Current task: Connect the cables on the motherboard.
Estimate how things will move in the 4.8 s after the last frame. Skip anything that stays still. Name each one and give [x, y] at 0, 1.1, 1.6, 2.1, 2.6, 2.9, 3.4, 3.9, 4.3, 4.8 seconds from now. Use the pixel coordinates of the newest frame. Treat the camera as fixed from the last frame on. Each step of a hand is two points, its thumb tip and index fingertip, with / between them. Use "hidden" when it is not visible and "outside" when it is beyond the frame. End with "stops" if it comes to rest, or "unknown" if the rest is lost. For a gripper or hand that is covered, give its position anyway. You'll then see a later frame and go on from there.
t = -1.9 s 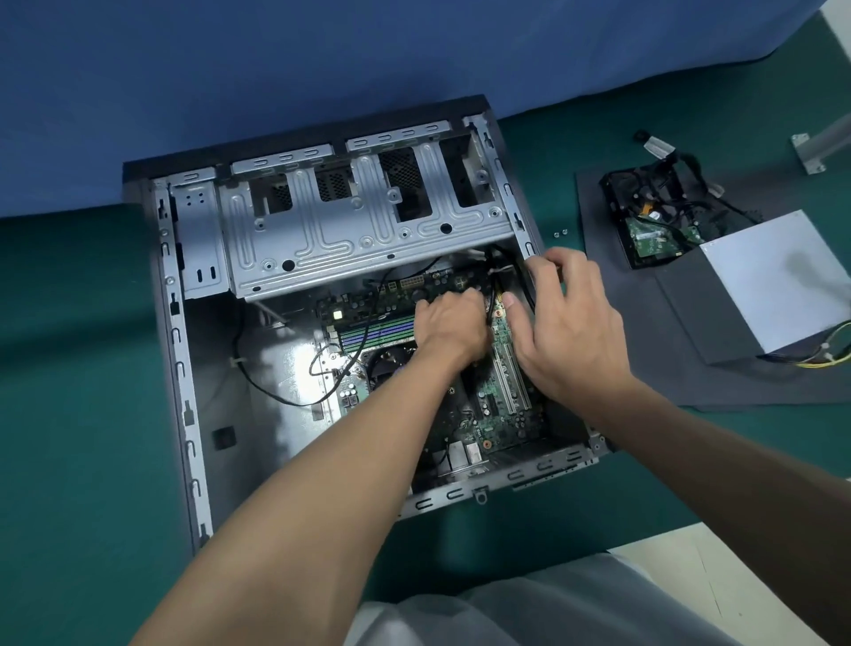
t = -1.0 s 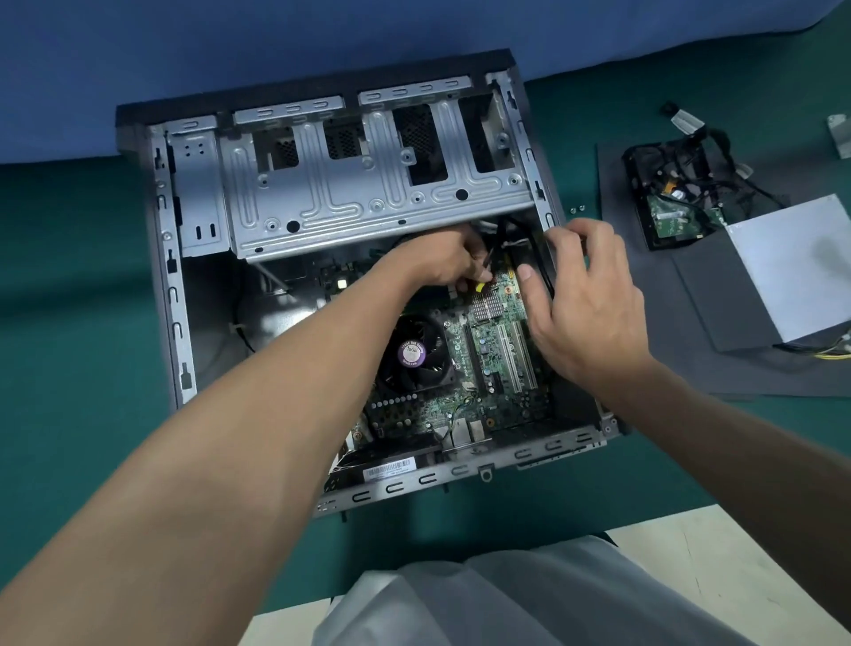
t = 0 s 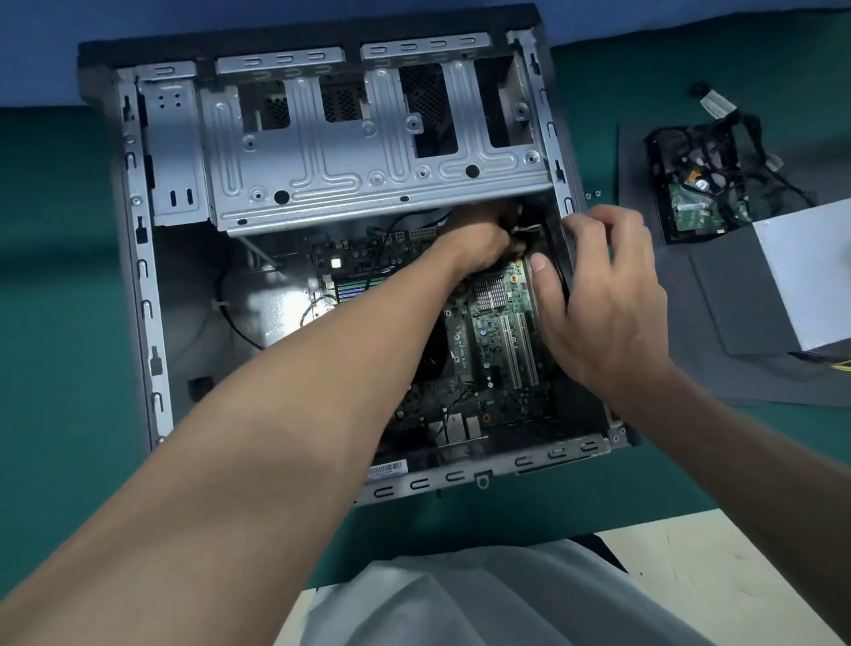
thin black looped cable: [253, 342] [253, 342] [253, 342] [253, 342] [253, 342] [253, 342] [253, 342] [253, 342] [334, 332] [234, 332]
left hand: [509, 241]/[503, 247] [526, 253]/[516, 235] [513, 256]/[506, 252] [518, 253]/[505, 257] [529, 245]/[515, 248] [517, 250]/[507, 249] [518, 252]/[499, 257] [509, 253]/[498, 260] [441, 251]/[445, 249] [334, 252]/[329, 263]

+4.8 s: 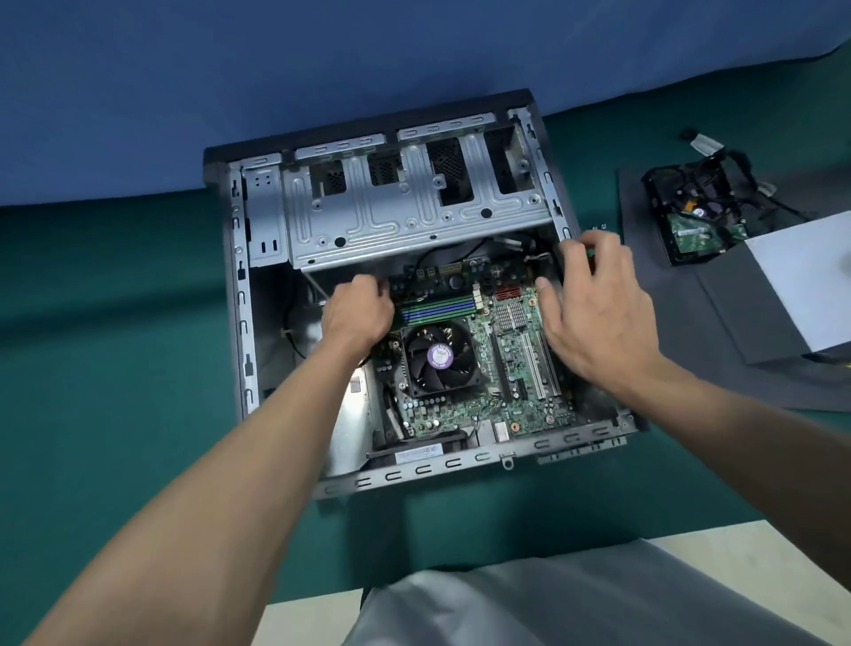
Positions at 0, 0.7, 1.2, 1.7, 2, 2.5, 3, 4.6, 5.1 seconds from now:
thin black looped cable: [300, 353] [366, 359] [311, 355] [291, 375] [330, 357] [330, 354] [334, 357] hidden hidden
left hand: [378, 287]/[374, 297] [404, 272]/[413, 258] [404, 282]/[401, 290] [397, 289]/[388, 283] [354, 307]/[349, 303] [285, 279]/[255, 240] [270, 295]/[250, 236] stops
right hand: [546, 278]/[568, 257] [548, 278]/[567, 258] [540, 318]/[538, 273] [402, 295]/[397, 292] [392, 291]/[415, 303] [393, 287]/[389, 285] [384, 290]/[381, 301] unknown

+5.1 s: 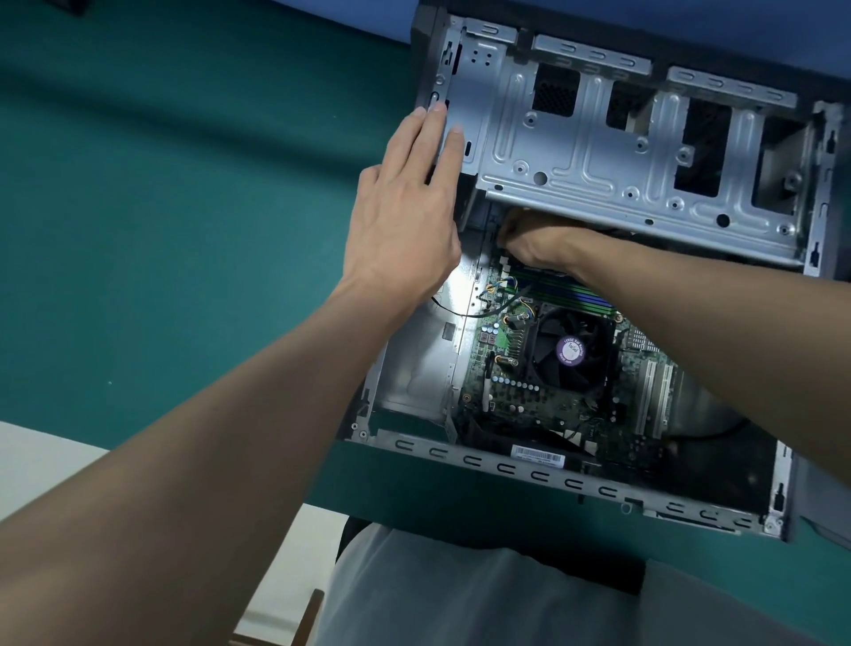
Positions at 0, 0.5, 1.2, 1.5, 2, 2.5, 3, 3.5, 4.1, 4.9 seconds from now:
thin fan cable with connector: hidden hidden [615, 412] [599, 407] [609, 416] [608, 417] [599, 416] [595, 408] [593, 411] [590, 405]
left hand: [431, 204]/[446, 125] [431, 206]/[442, 122] [519, 306]/[513, 228] [521, 368]/[494, 367] [521, 366]/[504, 369] [515, 367]/[500, 377] stops

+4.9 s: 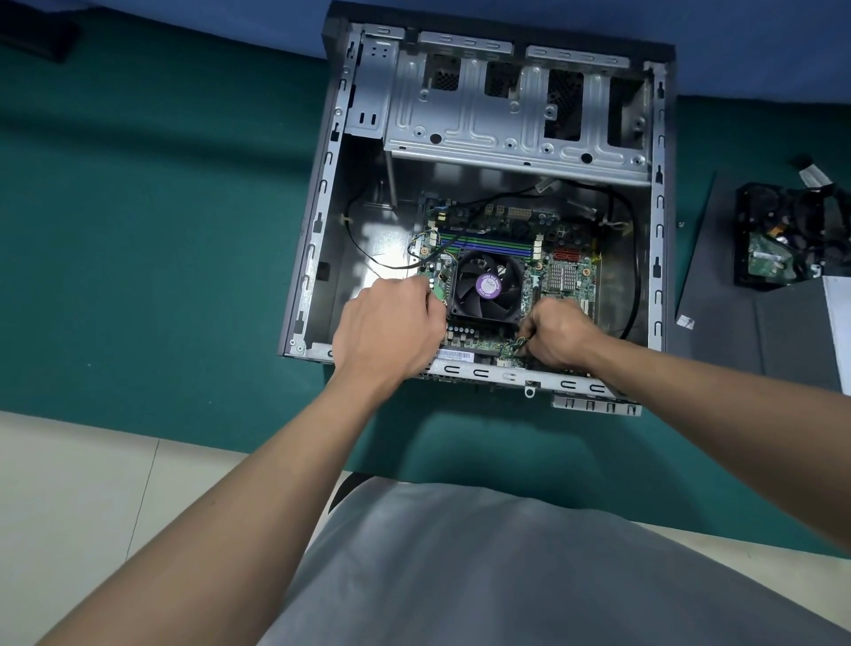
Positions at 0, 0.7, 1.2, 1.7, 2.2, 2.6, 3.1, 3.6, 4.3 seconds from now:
left hand: [427, 289]/[420, 305] [428, 290]/[421, 304] [427, 288]/[419, 302] [426, 288]/[420, 301] [426, 289]/[417, 305] [425, 289]/[418, 305] [424, 290]/[418, 305] [428, 293]/[423, 310] [433, 303]/[428, 321]
right hand: [545, 343]/[534, 350] [542, 345]/[533, 352] [540, 345]/[531, 349] [530, 351]/[529, 348] [537, 354]/[527, 355] [537, 353]/[526, 353] [536, 346]/[531, 351] [535, 357]/[528, 358] [609, 277]/[616, 255]

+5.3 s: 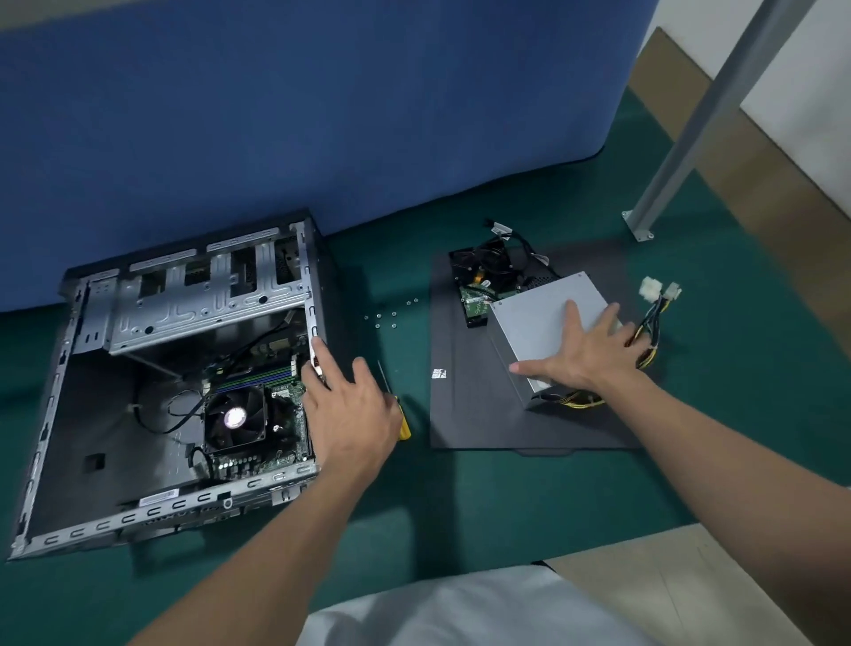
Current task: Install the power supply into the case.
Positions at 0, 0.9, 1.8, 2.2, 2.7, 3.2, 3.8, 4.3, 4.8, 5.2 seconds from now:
gray power supply unit: [556, 336] [509, 354] [244, 353] [78, 334] [59, 350] [112, 335] [208, 260] [236, 273] [109, 369] [86, 424]
thin black looped cable: [173, 428] [173, 428] [173, 428] [173, 428] [173, 428] [179, 424] [186, 420] [137, 338] [109, 337] [136, 340]
left hand: [381, 394]/[356, 374] [415, 371]/[385, 336] [158, 339]/[156, 375] [141, 351]/outside [74, 438]/outside [89, 376]/[33, 418] [172, 441]/[157, 401] [86, 337]/[87, 341] [94, 337]/[83, 323] [104, 334]/[77, 311]
right hand: [506, 364]/[573, 301] [498, 350]/[548, 300] [364, 323]/[370, 313] [265, 253]/[277, 333] [81, 281]/[133, 260] [161, 296]/[152, 307] [249, 242]/[232, 245] [285, 255]/[249, 247] [122, 377]/[138, 300] [48, 437]/[128, 330]

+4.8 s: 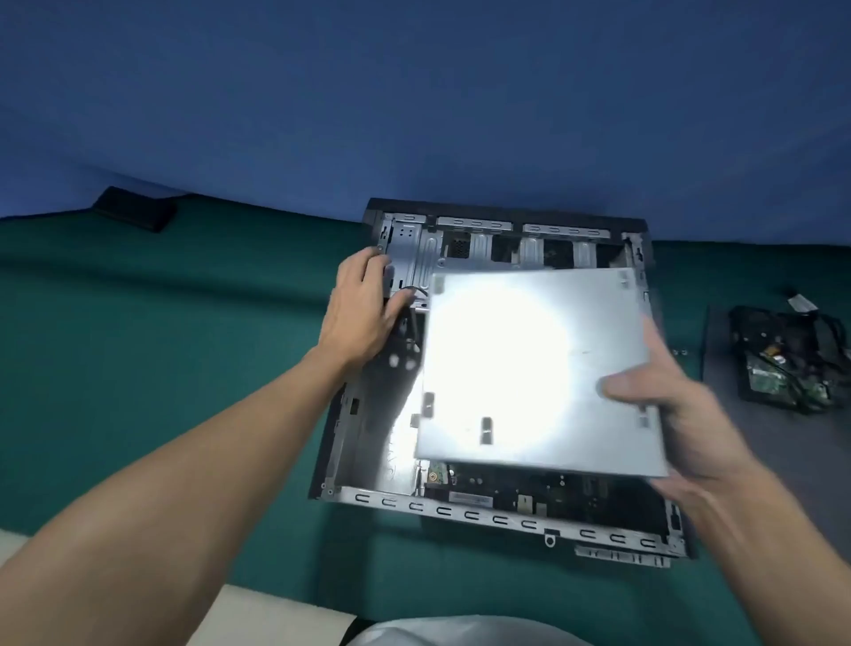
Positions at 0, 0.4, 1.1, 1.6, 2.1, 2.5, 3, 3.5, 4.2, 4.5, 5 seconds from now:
gray power supply unit: [539, 370] [434, 396] [414, 384] [391, 392] [391, 392] [391, 392] [385, 392] [385, 391] [393, 401] [389, 395] [385, 410]
thin black looped cable: [416, 290] [438, 302] [436, 303] [442, 313] [442, 313] [442, 313] [442, 313] hidden hidden hidden hidden
left hand: [406, 287]/[388, 264] [414, 286]/[382, 249] [413, 284]/[378, 247] [404, 279]/[383, 253] [414, 289]/[393, 275] [339, 288]/[346, 293] [333, 330]/[351, 365] [333, 329]/[346, 371] [332, 330]/[351, 367] [333, 332]/[347, 374] [346, 325]/[355, 366]
right hand: [602, 404]/[583, 302] [425, 407]/[491, 308] [380, 382]/[459, 310] [426, 396]/[429, 364] [476, 364]/[491, 361] [485, 361]/[488, 341] [387, 470]/[379, 338] [383, 466]/[379, 347] [373, 393]/[392, 399] [394, 338]/[419, 331] [395, 336]/[401, 355]

